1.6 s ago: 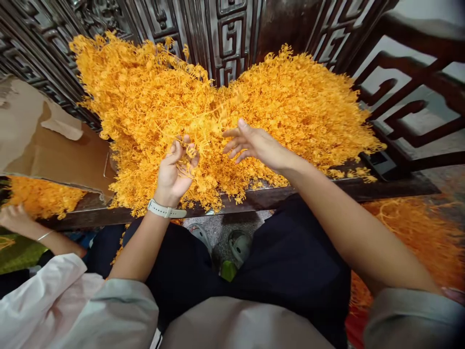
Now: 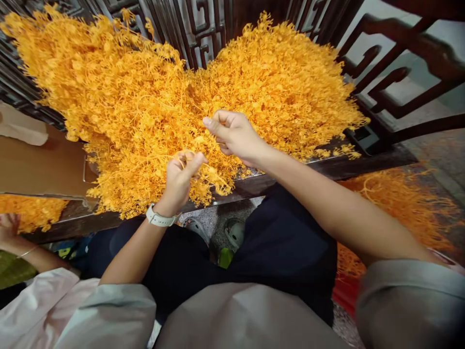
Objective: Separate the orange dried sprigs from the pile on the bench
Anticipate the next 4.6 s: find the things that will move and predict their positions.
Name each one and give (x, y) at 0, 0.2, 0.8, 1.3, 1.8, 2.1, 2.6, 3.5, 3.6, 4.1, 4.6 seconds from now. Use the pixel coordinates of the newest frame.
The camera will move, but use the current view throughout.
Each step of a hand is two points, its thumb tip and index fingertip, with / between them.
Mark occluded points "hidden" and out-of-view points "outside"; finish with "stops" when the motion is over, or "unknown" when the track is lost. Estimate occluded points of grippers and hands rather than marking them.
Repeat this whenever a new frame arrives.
branching orange dried sprig: (202, 169) (201, 162) (197, 179) (198, 178) (191, 180) (191, 180) (192, 168) (193, 154) (188, 158) (158, 148) (56, 171)
small orange flower tuft: hidden hidden hidden hidden hidden hidden hidden hidden hidden (185, 158) (136, 306)
left hand: (199, 149)/(195, 164) (210, 154)/(204, 168) (209, 170)/(204, 178) (216, 177)/(200, 185) (214, 180)/(200, 192) (205, 168)/(206, 172) (189, 146)/(197, 154) (203, 126)/(203, 143) (209, 131)/(208, 150) (171, 129)/(172, 142) (88, 137)/(98, 151)
right hand: (199, 110)/(220, 130) (188, 129)/(209, 145) (233, 80)/(245, 111) (202, 133)/(209, 136) (205, 129)/(214, 131) (245, 96)/(253, 81) (207, 135)/(224, 148) (209, 122)/(218, 125) (221, 118)/(228, 120) (169, 164)/(185, 173) (146, 306)/(140, 297)

